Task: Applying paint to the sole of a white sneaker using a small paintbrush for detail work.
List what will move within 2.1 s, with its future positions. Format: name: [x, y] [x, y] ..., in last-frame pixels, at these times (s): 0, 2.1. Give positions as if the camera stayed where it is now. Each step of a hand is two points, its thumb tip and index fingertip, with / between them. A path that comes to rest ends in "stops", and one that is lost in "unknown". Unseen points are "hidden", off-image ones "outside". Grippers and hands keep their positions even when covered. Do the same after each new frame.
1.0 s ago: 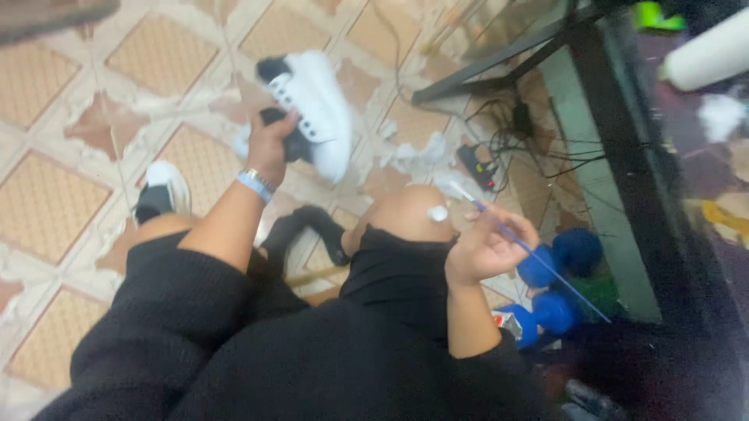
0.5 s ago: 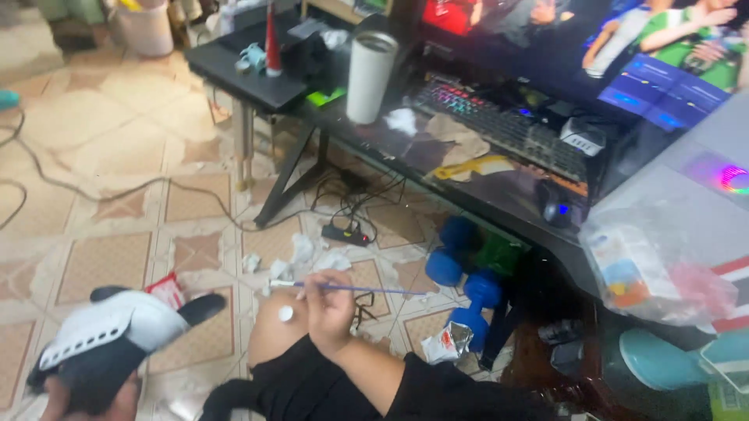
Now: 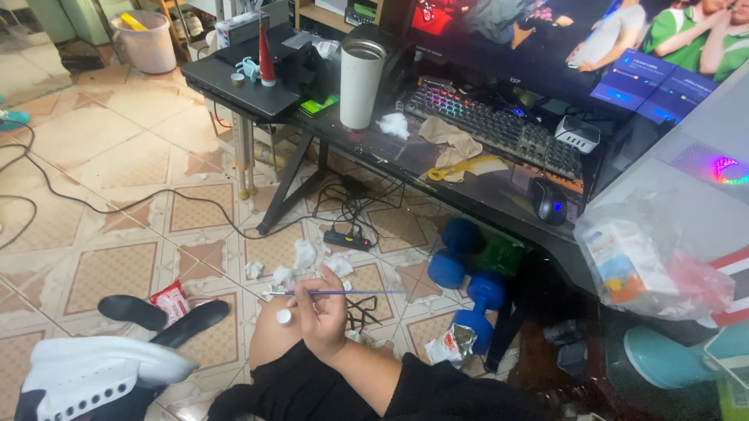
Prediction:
white sneaker with black heel: [103, 374] [175, 363]
thin blue paintbrush: [337, 292] [339, 273]
left hand: [88, 405]/[50, 353] [142, 346]/[143, 336]
right hand: [299, 291]/[319, 266] [292, 295]/[297, 291]

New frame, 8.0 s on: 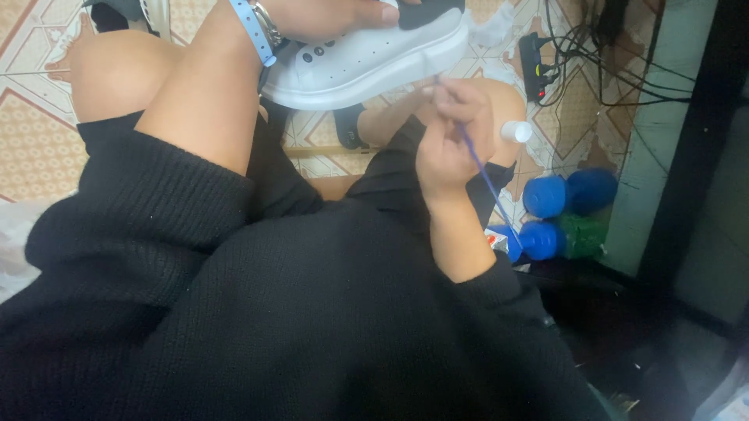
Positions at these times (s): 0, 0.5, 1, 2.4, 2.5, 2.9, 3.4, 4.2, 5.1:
white sneaker with black heel: [365, 58] [365, 58] [370, 54] [372, 21] [372, 24] [378, 29] [381, 33] [400, 51] [398, 58]
thin blue paintbrush: [473, 154] [463, 158] [486, 170] [644, 212] [649, 209] [644, 205] [641, 199] [527, 190] [505, 171]
left hand: [395, 14]/[416, 5] [392, 12]/[414, 7] [394, 6]/outside outside outside outside outside [408, 1]/outside [410, 13]/[411, 12]
right hand: [433, 97]/[432, 109] [417, 106]/[422, 120] [451, 102]/[456, 116] [585, 159]/[623, 155] [584, 158]/[621, 154] [568, 151]/[606, 143] [562, 147]/[603, 138] [481, 130]/[494, 147] [459, 110]/[465, 114]

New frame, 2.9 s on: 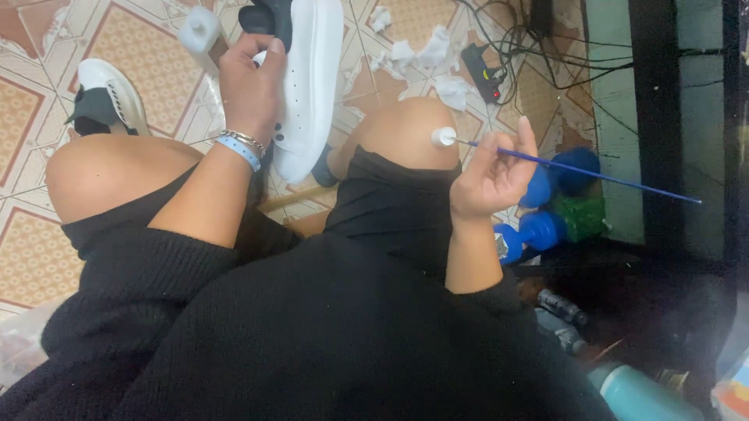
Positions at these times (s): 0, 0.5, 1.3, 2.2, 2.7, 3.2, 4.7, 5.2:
white sneaker with black heel: [304, 80] [307, 82] [326, 93] [326, 99] stops
thin blue paintbrush: [573, 170] [569, 165] [452, 182] [433, 171] [415, 179] [428, 171] [418, 186] [417, 190]
left hand: [276, 44]/[283, 55] [283, 47]/[290, 52] [318, 52]/[321, 48] [322, 60]/[327, 59] [323, 64]/[328, 64] stops
right hand: [494, 139]/[523, 124] [488, 138]/[518, 121] [399, 141]/[412, 153] [380, 129]/[383, 131] [366, 144]/[370, 148] [385, 129]/[382, 131] [370, 144]/[371, 161] [377, 144]/[377, 165]

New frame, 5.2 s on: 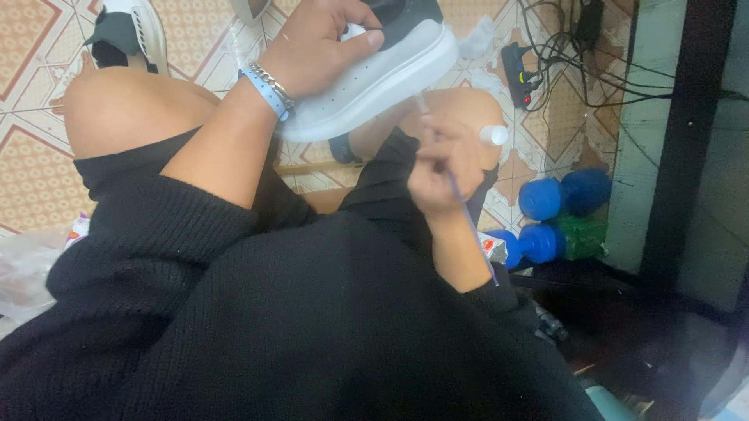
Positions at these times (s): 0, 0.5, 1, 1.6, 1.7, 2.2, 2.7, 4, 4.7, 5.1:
white sneaker with black heel: [372, 76] [371, 76] [370, 77] [373, 67] [370, 65] [381, 63] [378, 67] [368, 80] stops
thin blue paintbrush: [456, 187] [429, 193] [425, 184] [527, 198] [598, 203] [640, 172] [636, 177] [486, 183] [465, 184] [460, 184]
left hand: [378, 35]/[380, 37] [379, 37]/[379, 41] [378, 40]/[379, 41] [373, 29]/[369, 32] [374, 25]/[367, 33] [380, 31]/[368, 39] [379, 36]/[365, 41] [384, 56]/[369, 55] stops
right hand: [425, 132]/[420, 153] [399, 145]/[398, 166] [392, 147]/[392, 166] [510, 171]/[498, 153] [550, 159]/[565, 158] [548, 139]/[561, 141] [555, 142]/[575, 144] [437, 122]/[444, 131] [416, 125]/[427, 129] [420, 127]/[427, 133]

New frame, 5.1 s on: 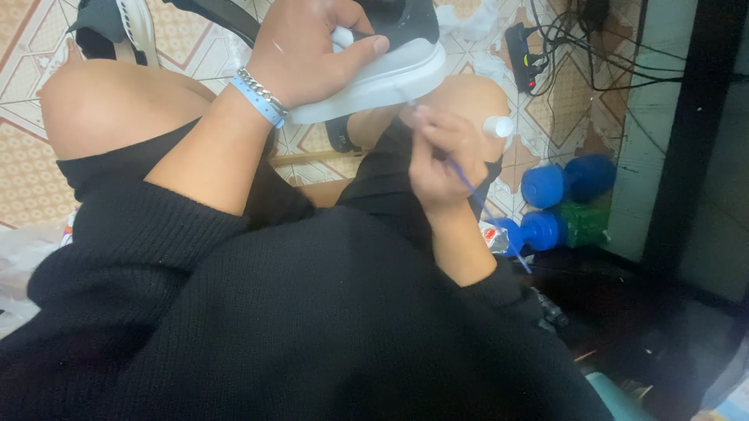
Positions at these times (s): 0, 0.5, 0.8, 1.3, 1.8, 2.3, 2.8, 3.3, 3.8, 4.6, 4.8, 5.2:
thin blue paintbrush: [465, 180] [481, 184] [480, 178] [453, 187] [485, 183] [466, 186] [517, 174] [516, 191] [513, 180] [489, 187] [503, 187] [495, 189]
left hand: [383, 42]/[367, 46] [378, 39]/[364, 44] [377, 36]/[363, 43] [376, 35]/[361, 43] [372, 34]/[361, 40] [373, 29]/[357, 37] [372, 34]/[361, 39] stops
right hand: [422, 120]/[430, 128] [431, 118]/[437, 125] [439, 113]/[443, 117] [412, 129]/[417, 137] [438, 116]/[443, 125] [422, 126]/[430, 132] [454, 112]/[467, 121] [452, 127]/[467, 137] [445, 117]/[457, 130] [440, 135]/[442, 131] [442, 121]/[454, 126] [441, 122]/[453, 132]

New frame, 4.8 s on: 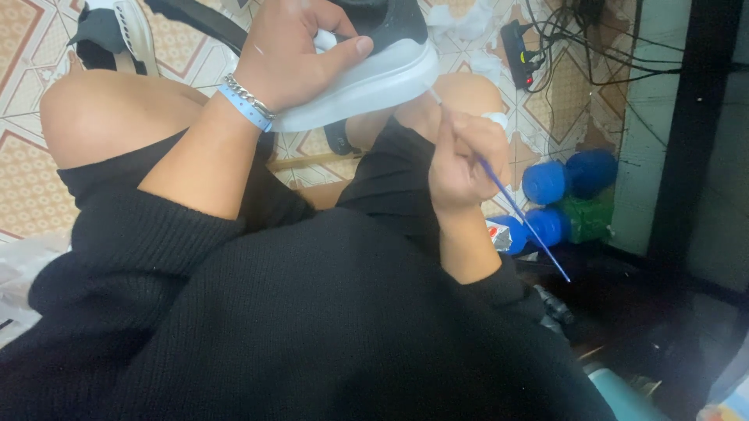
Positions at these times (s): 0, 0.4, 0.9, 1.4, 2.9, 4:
white sneaker with black heel: [356, 75] [356, 73] [353, 72] [353, 74] outside [368, 227]
thin blue paintbrush: [499, 184] [490, 186] [500, 188] [508, 188] [465, 180] [626, 329]
left hand: [365, 39]/[354, 44] [360, 38]/[351, 42] [358, 36]/[348, 41] [362, 39]/[349, 44] outside [297, 230]/[302, 169]
right hand: [436, 120]/[447, 125] [434, 121]/[446, 130] [437, 118]/[447, 130] [439, 117]/[451, 126] [400, 136]/[412, 157] [545, 234]/[547, 284]

